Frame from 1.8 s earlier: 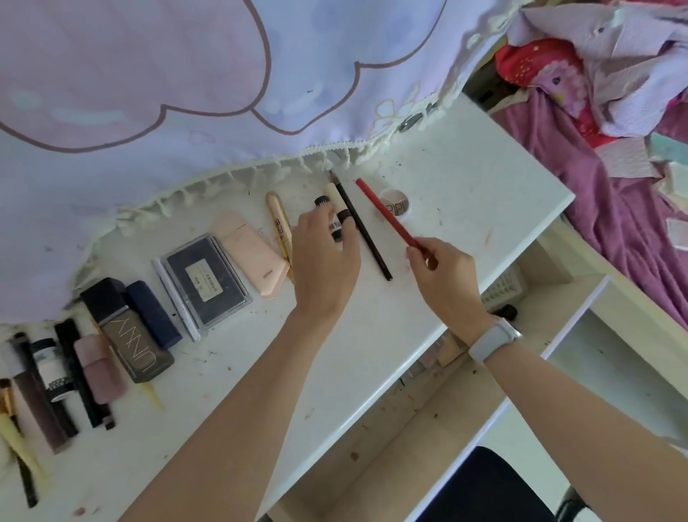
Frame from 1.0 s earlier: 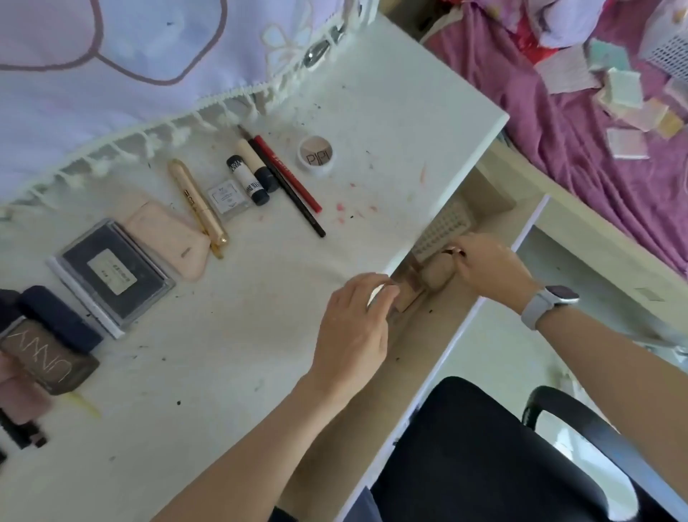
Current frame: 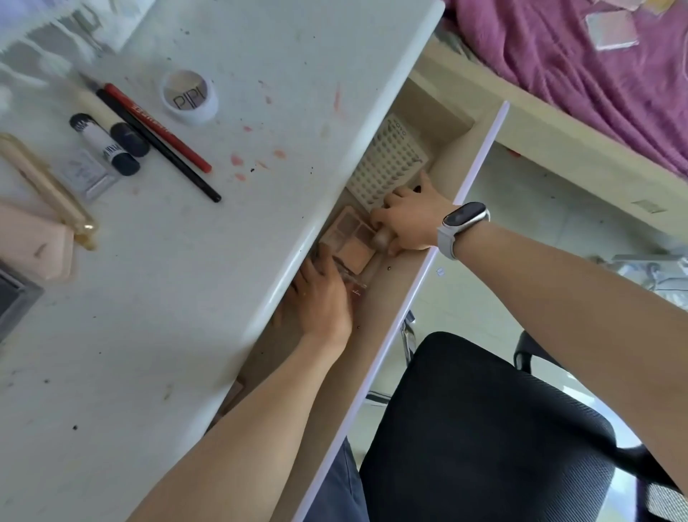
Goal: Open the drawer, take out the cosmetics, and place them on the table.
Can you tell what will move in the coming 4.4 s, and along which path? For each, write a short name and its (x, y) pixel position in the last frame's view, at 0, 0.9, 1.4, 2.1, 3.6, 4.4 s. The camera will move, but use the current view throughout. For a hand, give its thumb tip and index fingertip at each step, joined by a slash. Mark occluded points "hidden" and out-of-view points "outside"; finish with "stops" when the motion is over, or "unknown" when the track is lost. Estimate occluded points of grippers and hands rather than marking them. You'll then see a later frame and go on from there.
beige foundation bottle with black cap: (393, 224) (323, 127) (201, 46) stops
small clear square blush case with lettering: (342, 274) (253, 227) (161, 215) (174, 238) (144, 230) (144, 230)
nine-pan eyeshadow palette: (340, 283) (241, 248) (148, 234) (152, 274) (103, 296) (103, 296)
tan contour palette: (354, 243) (354, 243) (354, 243) (354, 243) (354, 243) (340, 246)
slim peach concealer tube: (278, 314) (278, 314) (278, 314) (278, 314) (278, 314) (342, 300)
left hand: (343, 283)/(317, 244) (220, 212)/(207, 181) (124, 213)/(117, 188) (214, 280)/(124, 213) (187, 342)/(157, 304) (339, 324)/(343, 303)
right hand: (388, 246)/(377, 219) (303, 90)/(316, 114) (166, 8)/(210, 41) (158, 235)/(158, 200) (312, 299)/(294, 281) (350, 249)/(337, 224)

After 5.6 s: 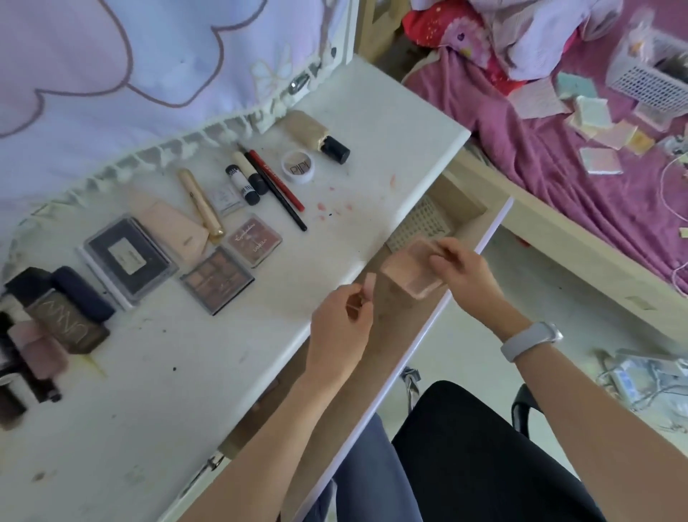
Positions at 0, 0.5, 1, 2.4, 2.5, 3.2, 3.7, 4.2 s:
tan contour palette: (414, 267) (390, 143) (365, 122) stops
slim peach concealer tube: (367, 293) (325, 195) (331, 180) (344, 188) stops
clear false eyelash tray: (419, 226) (419, 226) (419, 226) (417, 256) (411, 242) (175, 387) (161, 385) (155, 384)
left hand: (372, 296)/(376, 309) (331, 193)/(334, 193) (342, 174)/(328, 172) (396, 284)/(393, 274) (389, 277)/(385, 266) (119, 417)/(113, 394) (153, 457)/(121, 407) (222, 471)/(232, 441)
right hand: (430, 256)/(422, 247) (412, 132)/(399, 127) (401, 116)/(393, 109) (430, 235)/(415, 225) (428, 224)/(415, 212) (194, 369)/(204, 372) (196, 398)/(203, 396) (320, 431)/(312, 401)

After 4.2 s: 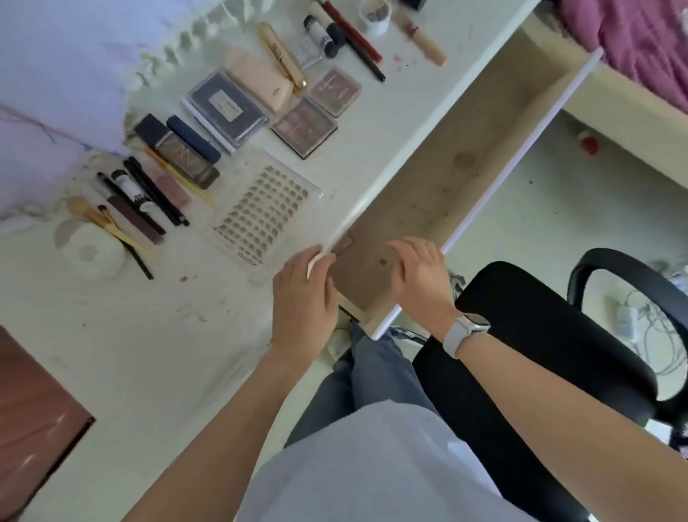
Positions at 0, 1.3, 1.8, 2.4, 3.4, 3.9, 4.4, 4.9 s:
wooden drawer with lilac front: (457, 194) (442, 189) (457, 187) stops
translucent white square palette: hidden (373, 230) (372, 231) (390, 242) (389, 189) (235, 236) (194, 275) (196, 275)
pink square blush compact: hidden (377, 266) (377, 267) (376, 267) (367, 256) (178, 302) (160, 311) (162, 309)
pink lip gloss tube: hidden (355, 240) (351, 243) (363, 254) (244, 286) (159, 309) (129, 327) (125, 307)
left hand: (327, 282)/(333, 260) (367, 271)/(378, 249) (365, 268)/(352, 236) (376, 267)/(364, 257) (357, 250)/(362, 236) (155, 300)/(152, 295) (135, 324)/(120, 313) (125, 302)/(107, 295)
right hand: (403, 264)/(394, 243) (434, 272)/(426, 247) (417, 246)/(409, 232) (411, 231)/(410, 225) (406, 168)/(395, 163) (229, 206)/(224, 199) (197, 246)/(182, 234) (222, 294)/(189, 282)

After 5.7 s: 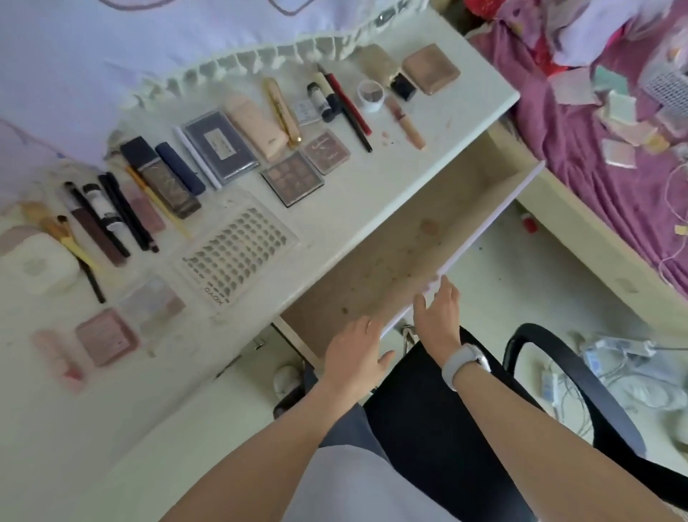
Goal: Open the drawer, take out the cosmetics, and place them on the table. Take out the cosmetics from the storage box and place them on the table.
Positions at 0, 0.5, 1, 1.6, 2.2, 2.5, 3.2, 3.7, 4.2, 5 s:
wooden drawer with lilac front: (414, 253) (423, 249) (427, 211) (429, 194) (374, 234) (374, 234) hidden hidden hidden hidden
left hand: (393, 345)/(382, 318) (378, 335)/(385, 314) (346, 301)/(342, 251) (335, 283)/(342, 251) (356, 423)/(361, 395) outside outside outside outside outside
right hand: (418, 292)/(434, 276) (424, 274)/(441, 255) (410, 248)/(418, 225) (403, 237)/(403, 220) (413, 487)/(412, 456) outside outside outside outside outside

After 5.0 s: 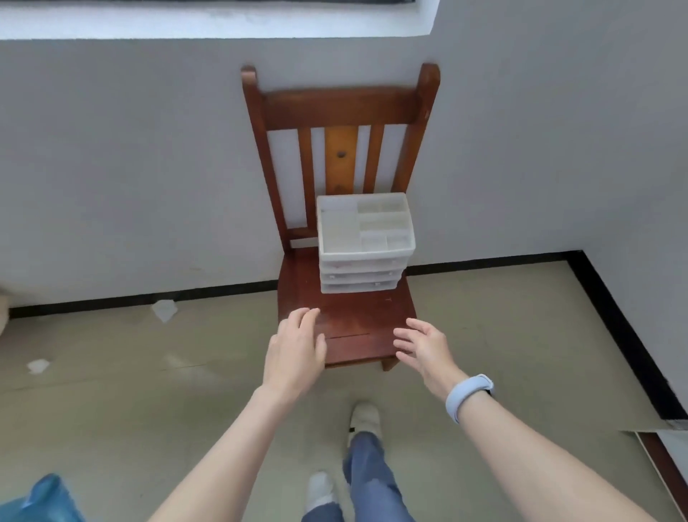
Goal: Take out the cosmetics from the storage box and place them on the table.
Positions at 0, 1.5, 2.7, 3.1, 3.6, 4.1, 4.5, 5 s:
clear plastic drawer: (364, 264) (371, 275) stops
rounded pink compact: hidden (371, 267) (364, 283) (320, 282) (324, 293) (316, 277) (303, 297) (310, 311)
silver-edged square compact: hidden (342, 247) (342, 247) (342, 247) (337, 254) (327, 250) (322, 281) (328, 307)
left hand: (319, 329)/(315, 303) (334, 291)/(341, 289) (351, 298)/(341, 282) (315, 281)/(315, 279) (314, 288)/(321, 291) (322, 274)/(319, 278) (314, 291)/(311, 293) (320, 303)/(317, 302)
right hand: (406, 332)/(404, 320) (386, 296)/(381, 284) (371, 285)/(371, 280) (362, 276)/(364, 275) (348, 281)/(355, 278) (343, 288)/(343, 279) (355, 300)/(354, 288) (367, 305)/(366, 303)

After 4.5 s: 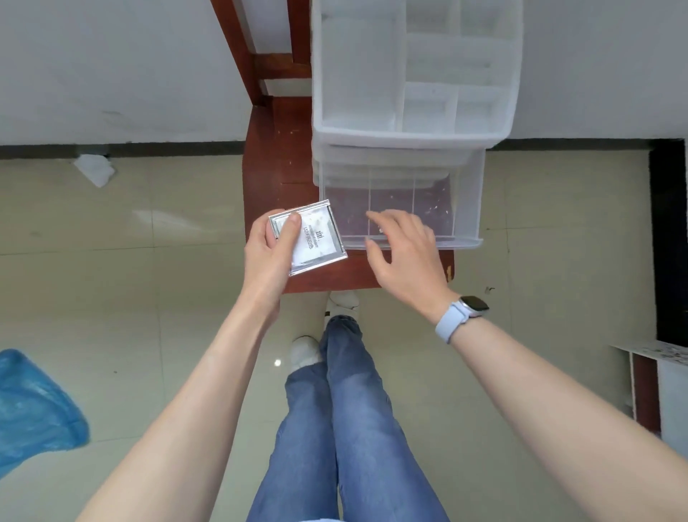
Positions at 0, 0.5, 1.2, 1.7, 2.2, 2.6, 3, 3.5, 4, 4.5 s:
clear plastic drawer: (401, 201) (404, 195) (397, 213) (401, 201) (405, 183) (389, 152) (389, 152) (389, 152) hidden hidden
rounded pink compact: (273, 228) (284, 260) (283, 279) (279, 262) (269, 258) (270, 247) (258, 262) outside outside outside
silver-edged square compact: (308, 237) (320, 301) (321, 321) (315, 298) (301, 286) (305, 266) (297, 288) hidden hidden hidden
left hand: (295, 216)/(289, 214) (305, 246)/(300, 235) (302, 264)/(300, 253) (295, 246)/(294, 238) (288, 242)/(285, 232) (290, 232)/(284, 222) (278, 243)/(271, 237) outside outside outside
right hand: (371, 239)/(370, 212) (389, 243)/(386, 238) (392, 263)/(382, 267) (389, 237)/(381, 241) (394, 214)/(392, 213) (415, 157)/(410, 118) (397, 169)/(402, 135) outside outside outside

